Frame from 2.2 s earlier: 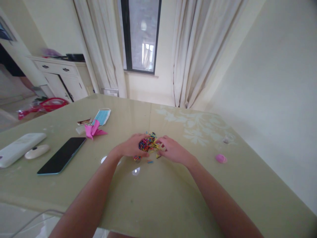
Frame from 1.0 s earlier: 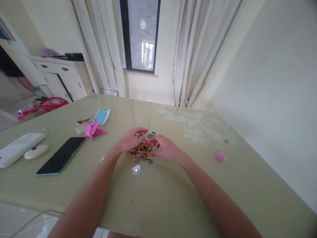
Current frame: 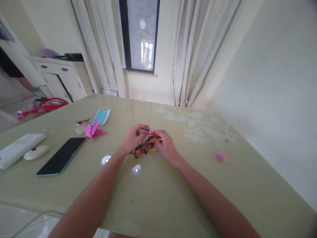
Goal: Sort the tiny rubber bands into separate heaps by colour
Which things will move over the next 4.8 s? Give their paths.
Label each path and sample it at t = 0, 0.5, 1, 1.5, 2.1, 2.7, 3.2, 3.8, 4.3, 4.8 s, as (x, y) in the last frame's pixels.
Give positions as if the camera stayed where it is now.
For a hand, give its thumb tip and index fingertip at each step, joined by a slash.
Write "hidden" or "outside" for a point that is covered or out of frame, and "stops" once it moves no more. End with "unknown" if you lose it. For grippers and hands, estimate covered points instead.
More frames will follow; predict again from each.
black rubber band: hidden (166, 138) (178, 146) (175, 145) (178, 146) (203, 160) (204, 156) (182, 147) stops
left hand: (147, 133)/(149, 128) (145, 133)/(148, 131) (174, 145)/(171, 146) (169, 145)/(169, 145) (170, 146)/(171, 145) (166, 151)/(166, 147) (160, 149)/(161, 149) (158, 145)/(159, 148) (161, 141)/(156, 148) (165, 156)/(165, 159)
right hand: (154, 139)/(150, 133) (165, 133)/(163, 131) (172, 144)/(171, 141) (171, 146)/(172, 143) (171, 147)/(171, 144) (187, 154)/(184, 154) (190, 152)/(188, 153) (182, 145)/(180, 146) (180, 148)/(177, 146) (179, 149)/(176, 150)

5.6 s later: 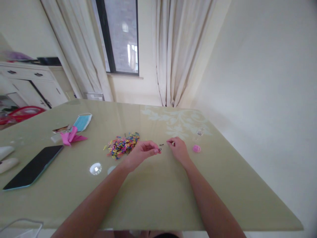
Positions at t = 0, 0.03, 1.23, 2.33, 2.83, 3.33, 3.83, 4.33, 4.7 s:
black rubber band: hidden hidden (142, 153) (161, 146) (161, 147) (161, 147) hidden hidden hidden
pink rubber band: (139, 158) (139, 158) (139, 158) (140, 157) (140, 156) (147, 148) (154, 146) (156, 148) (157, 149)
left hand: (159, 150)/(157, 151) (161, 150)/(159, 150) (143, 136)/(144, 138) (140, 157)/(140, 157) (140, 156)/(140, 158) (147, 148)/(147, 151) (154, 147)/(153, 146) (156, 151)/(156, 143) (157, 152)/(156, 149)
right hand: (168, 143)/(166, 143) (169, 143)/(166, 143) (144, 155)/(141, 155) (163, 143)/(163, 143) (163, 145)/(162, 146) (161, 149)/(160, 147) (153, 149)/(154, 145) (157, 147)/(158, 145) (157, 148)/(159, 147)

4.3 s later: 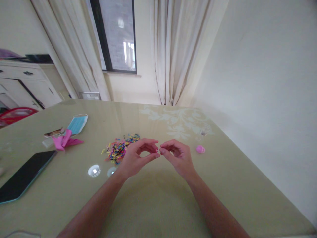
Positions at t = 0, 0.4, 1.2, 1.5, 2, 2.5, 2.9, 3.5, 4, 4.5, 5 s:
pink rubber band: (159, 151) (160, 152) (161, 153) (162, 149) (164, 160) stops
yellow rubber band: hidden hidden hidden hidden hidden (153, 144) (160, 149) (163, 161) (164, 141) stops
left hand: (159, 155)/(158, 146) (160, 156)/(159, 152) (156, 146)/(157, 151) (142, 143)/(147, 140) (143, 147)/(147, 147) (153, 144)/(154, 145) (159, 150)/(158, 150) (139, 141)/(140, 143) (140, 144)/(141, 145) (142, 141)/(143, 142) (147, 136)/(147, 136)
right hand: (160, 150)/(161, 148) (160, 152)/(162, 150) (161, 152)/(164, 150) (162, 148)/(165, 147) (164, 158)/(164, 156) (165, 157)/(165, 157) (160, 151)/(159, 150) (166, 163)/(168, 159) (166, 141)/(165, 142) (166, 143)/(163, 142) (164, 140)/(161, 140)

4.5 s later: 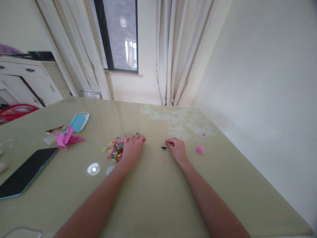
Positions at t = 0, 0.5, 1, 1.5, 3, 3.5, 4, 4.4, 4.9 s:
yellow rubber band: (145, 140) (149, 140) (158, 147) (159, 147) (159, 146) (167, 148) (166, 141) stops
left hand: (143, 140)/(144, 142) (149, 135)/(148, 135) (157, 144)/(157, 144) (158, 144)/(158, 145) (157, 143)/(158, 144) (144, 148)/(152, 139) (145, 146)/(149, 145) (150, 144)/(154, 143) (153, 143)/(156, 143)
right hand: (167, 143)/(164, 142) (164, 140)/(162, 139) (160, 149)/(162, 146) (163, 149)/(161, 147) (166, 148)/(162, 147) (172, 146)/(169, 146) (168, 139)/(167, 140) (169, 140)/(167, 142) (166, 138)/(165, 140)

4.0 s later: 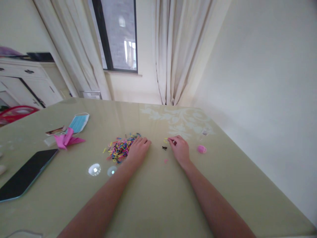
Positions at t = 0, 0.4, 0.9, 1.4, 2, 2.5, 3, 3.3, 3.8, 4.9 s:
yellow rubber band: hidden (154, 143) (155, 142) (154, 138) (155, 139) (156, 142) (158, 145) (158, 147) (163, 142) (167, 137)
left hand: (146, 146)/(150, 145) (150, 144)/(155, 143) (153, 143)/(156, 142) (155, 142)/(153, 136) (155, 142)/(153, 137) (156, 143)/(154, 139) (157, 144)/(155, 138) (155, 145)/(153, 141) (139, 138)/(141, 136) (134, 155)/(137, 156)
right hand: (169, 139)/(167, 140) (169, 140)/(167, 142) (167, 138)/(166, 140) (168, 138)/(166, 139) (167, 138)/(164, 137) (165, 135)/(162, 138) (161, 144)/(157, 143) (161, 149)/(159, 150) (166, 142)/(163, 143) (171, 138)/(168, 138)

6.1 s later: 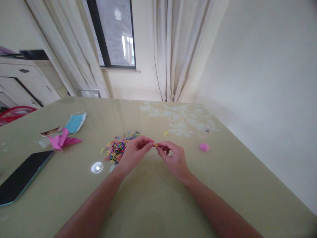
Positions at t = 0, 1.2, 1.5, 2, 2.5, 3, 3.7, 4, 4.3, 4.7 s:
yellow rubber band: (156, 145) (161, 146) (160, 145) (160, 146) (160, 146) (161, 146) (170, 133) (166, 134) stops
left hand: (155, 143)/(154, 144) (159, 150)/(162, 148) (157, 147)/(159, 147) (157, 148)/(159, 148) (157, 149)/(159, 149) (158, 150)/(159, 145) (159, 147)/(158, 146) (161, 147)/(159, 146) (158, 145)/(157, 144) (158, 145)/(158, 144)
right hand: (158, 147)/(155, 146) (161, 148)/(161, 145) (161, 148)/(161, 145) (161, 148)/(160, 146) (162, 148)/(162, 145) (162, 148)/(162, 146) (172, 134)/(171, 134) (167, 132)/(167, 133) (168, 132)/(167, 133) (160, 147)/(159, 145)

